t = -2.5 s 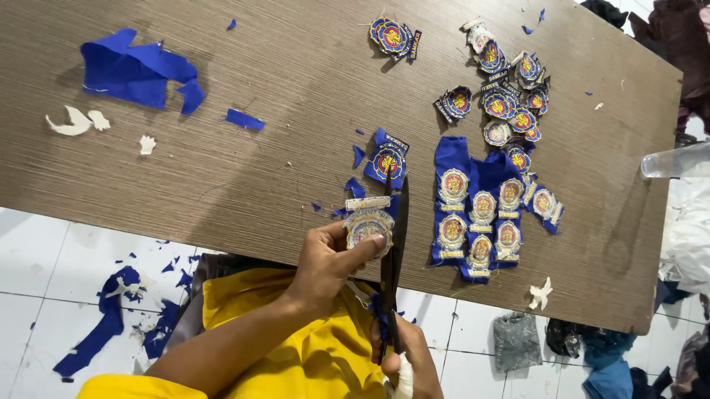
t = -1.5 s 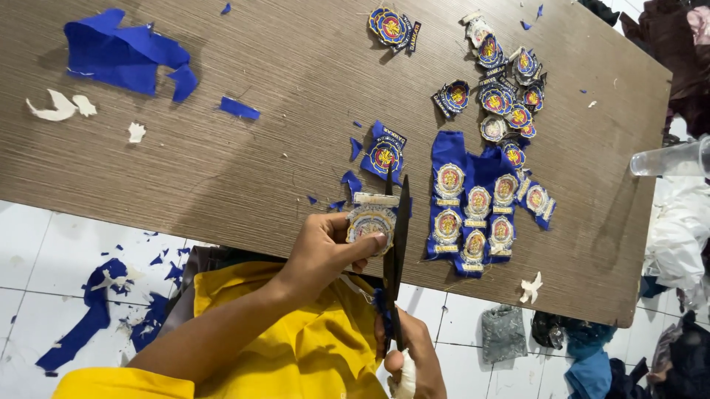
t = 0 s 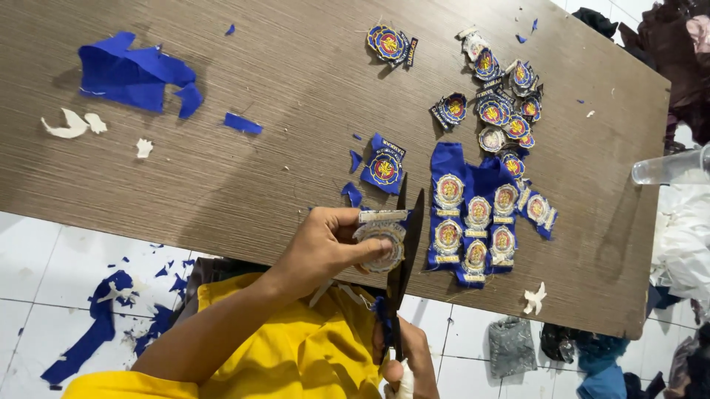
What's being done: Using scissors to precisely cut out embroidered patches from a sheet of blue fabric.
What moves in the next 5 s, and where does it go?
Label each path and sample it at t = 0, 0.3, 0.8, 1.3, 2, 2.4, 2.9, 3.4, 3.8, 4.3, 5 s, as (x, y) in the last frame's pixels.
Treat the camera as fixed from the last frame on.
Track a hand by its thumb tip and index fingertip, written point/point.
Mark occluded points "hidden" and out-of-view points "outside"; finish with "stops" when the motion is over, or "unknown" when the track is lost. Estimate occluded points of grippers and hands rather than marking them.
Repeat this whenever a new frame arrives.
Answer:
large black scissors: (397, 286) (397, 285) (394, 286) (397, 287) (397, 283) (402, 287) (396, 283) (392, 283) (391, 278) (386, 298) (389, 311)
embroidered patch with blue fabric edge: (380, 241) (381, 240) (380, 241) (382, 242) (381, 238) (413, 268) (420, 266) (418, 262) (405, 242) (400, 275) (400, 296)
left hand: (391, 246)/(394, 234) (391, 245)/(390, 239) (388, 246)/(387, 242) (390, 246)/(385, 249) (393, 228)/(392, 220) (406, 253)/(374, 263) (414, 259)/(379, 283) (411, 260)/(394, 289) (389, 249)/(340, 261) (385, 259)/(367, 267) (391, 274)/(346, 282)
right hand: (400, 363)/(377, 354) (397, 362)/(374, 352) (398, 363)/(368, 360) (402, 363)/(365, 355) (401, 365)/(376, 354) (401, 361)/(371, 353) (395, 359)/(370, 331) (396, 357)/(366, 350) (398, 360)/(364, 347) (409, 364)/(366, 355) (418, 359)/(374, 334)

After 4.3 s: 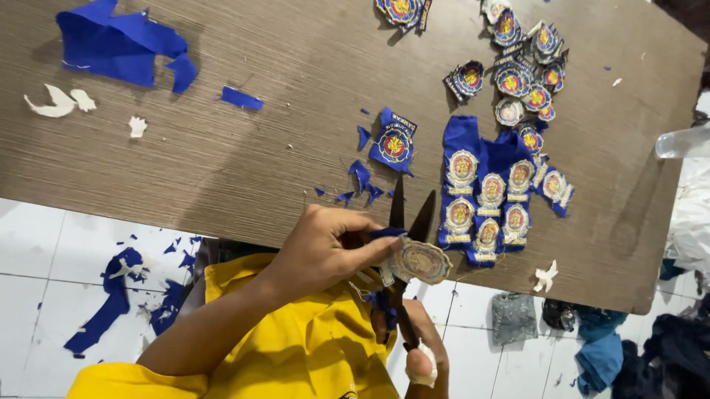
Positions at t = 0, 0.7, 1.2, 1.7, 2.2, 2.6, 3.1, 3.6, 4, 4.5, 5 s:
large black scissors: (399, 284) (403, 297) (405, 298) (403, 291) (389, 279) (378, 277) (380, 276) (387, 266) (398, 281) (389, 290) (398, 297)
embroidered patch with blue fabric edge: (415, 260) (414, 282) (414, 286) (413, 276) (420, 274) (409, 269) (411, 268) (399, 249) (362, 238) stops
left hand: (399, 244)/(379, 252) (405, 259)/(358, 268) (404, 267)/(399, 263) (401, 252)/(349, 261) (409, 256)/(353, 273) (396, 252)/(358, 274) (399, 252)/(361, 273) (379, 235)/(379, 231) (360, 223)/(351, 231) (368, 234)/(371, 220) (374, 242)/(343, 213)
right hand: (426, 354)/(378, 339) (434, 348)/(386, 317) (431, 348)/(392, 339) (408, 349)/(383, 337) (393, 345)/(359, 330) (375, 346)/(353, 331) (375, 342)/(352, 330) (382, 337)/(369, 325) (412, 346)/(381, 320) (399, 347)/(376, 351) (420, 361)/(399, 362)

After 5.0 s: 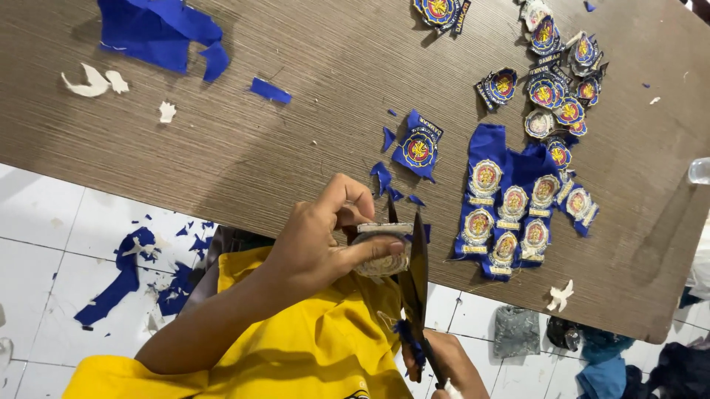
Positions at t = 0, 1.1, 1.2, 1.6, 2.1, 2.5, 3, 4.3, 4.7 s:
large black scissors: (414, 306) (406, 299) (405, 299) (404, 293) (418, 285) (416, 299) (418, 305) stops
embroidered patch with blue fabric edge: (382, 249) (376, 244) (375, 244) (375, 239) (407, 265) (392, 251) (385, 258) (379, 253) (388, 239)
left hand: (397, 249)/(367, 217) (393, 237)/(355, 209) (393, 237)/(356, 210) (392, 230)/(353, 203) (411, 249)/(398, 234) (405, 240)/(396, 215) (401, 245)/(395, 235) (400, 243)/(393, 196) (401, 260)/(395, 244)
right hand: (435, 375)/(408, 371) (425, 359)/(398, 364) (423, 362)/(399, 364) (415, 364)/(394, 363) (413, 373)/(385, 330) (422, 364)/(385, 356) (424, 380)/(397, 373) (426, 380)/(414, 375) (427, 377)/(409, 371)

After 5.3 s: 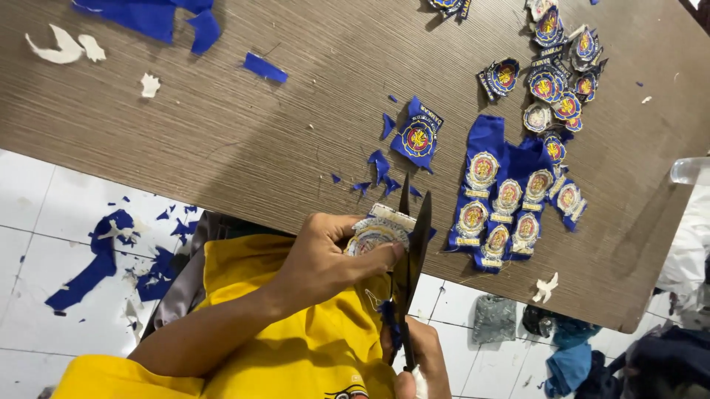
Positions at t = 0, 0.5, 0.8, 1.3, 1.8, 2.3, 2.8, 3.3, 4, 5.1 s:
embroidered patch with blue fabric edge: (379, 235) (376, 235) (374, 236) (373, 237) (378, 236) (427, 257) (433, 273) (378, 249) (377, 265) (379, 268)
left hand: (400, 251)/(389, 255) (395, 254)/(378, 259) (390, 257)/(370, 260) (380, 255)/(354, 261) (395, 225)/(396, 211) (409, 243)/(401, 249) (411, 255)/(407, 250) (389, 243)/(393, 236) (397, 253)/(387, 252) (399, 253)/(389, 257)
right hand: (403, 360)/(382, 357) (404, 370)/(387, 360) (405, 369)/(392, 363) (404, 375)/(394, 371) (411, 380)/(391, 365) (405, 375)/(376, 360) (407, 366)/(374, 343) (380, 354)/(388, 340) (400, 364)/(375, 358) (401, 372)/(377, 357)

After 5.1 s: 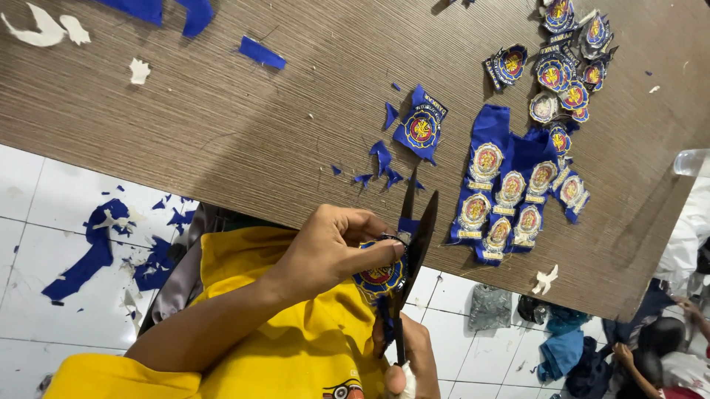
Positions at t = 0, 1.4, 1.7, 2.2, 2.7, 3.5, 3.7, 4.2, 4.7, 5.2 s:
large black scissors: (399, 284) (408, 268) (397, 275) (390, 284) (387, 281) (392, 270) (395, 267) (399, 272) (399, 290) (398, 283)
embroidered patch with blue fabric edge: (382, 264) (368, 231) (366, 248) (376, 225) (367, 237) (373, 223) (373, 216) (379, 192) (383, 181) (399, 262)
left hand: (403, 249)/(392, 253) (385, 243)/(362, 234) (384, 217)/(397, 222) (395, 208)/(378, 176) (385, 229)/(370, 199) (361, 179)/(361, 177) (342, 162)/(357, 176) (361, 188)/(366, 169) (368, 199)/(376, 184) (396, 247)/(406, 222)
right hand: (406, 372)/(379, 353) (398, 325)/(383, 325) (394, 338)/(374, 334) (406, 363)/(364, 344) (397, 352)/(369, 339) (383, 328)/(377, 329) (386, 325)/(379, 326) (398, 342)/(373, 326) (408, 350)/(377, 343) (409, 338)/(376, 334)

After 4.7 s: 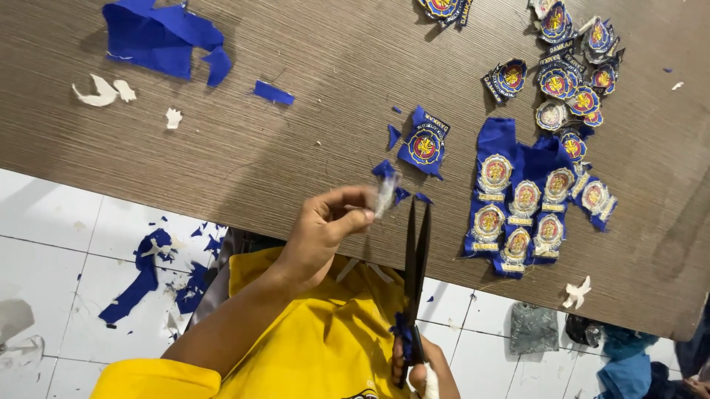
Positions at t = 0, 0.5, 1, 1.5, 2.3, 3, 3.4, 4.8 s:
large black scissors: (412, 304) (411, 297) (453, 253) (440, 245) (414, 314) (411, 313) stops
embroidered patch with blue fabric edge: (384, 197) (400, 273) (401, 280) (399, 276) (382, 246) (380, 255) (377, 255) (376, 259)
left hand: (372, 215)/(377, 200) (396, 259)/(405, 234) (405, 254)/(405, 211) (380, 230)/(402, 213) (393, 243)/(394, 242) (392, 260)/(387, 262) (392, 258)/(384, 263) (386, 259)/(363, 265)
right hand: (420, 363)/(395, 358) (421, 351)/(393, 350) (419, 309)/(410, 314) (407, 290)/(399, 312) (430, 384)/(391, 362) (432, 378)/(404, 377) (426, 380)/(405, 378) (424, 387)/(409, 380)

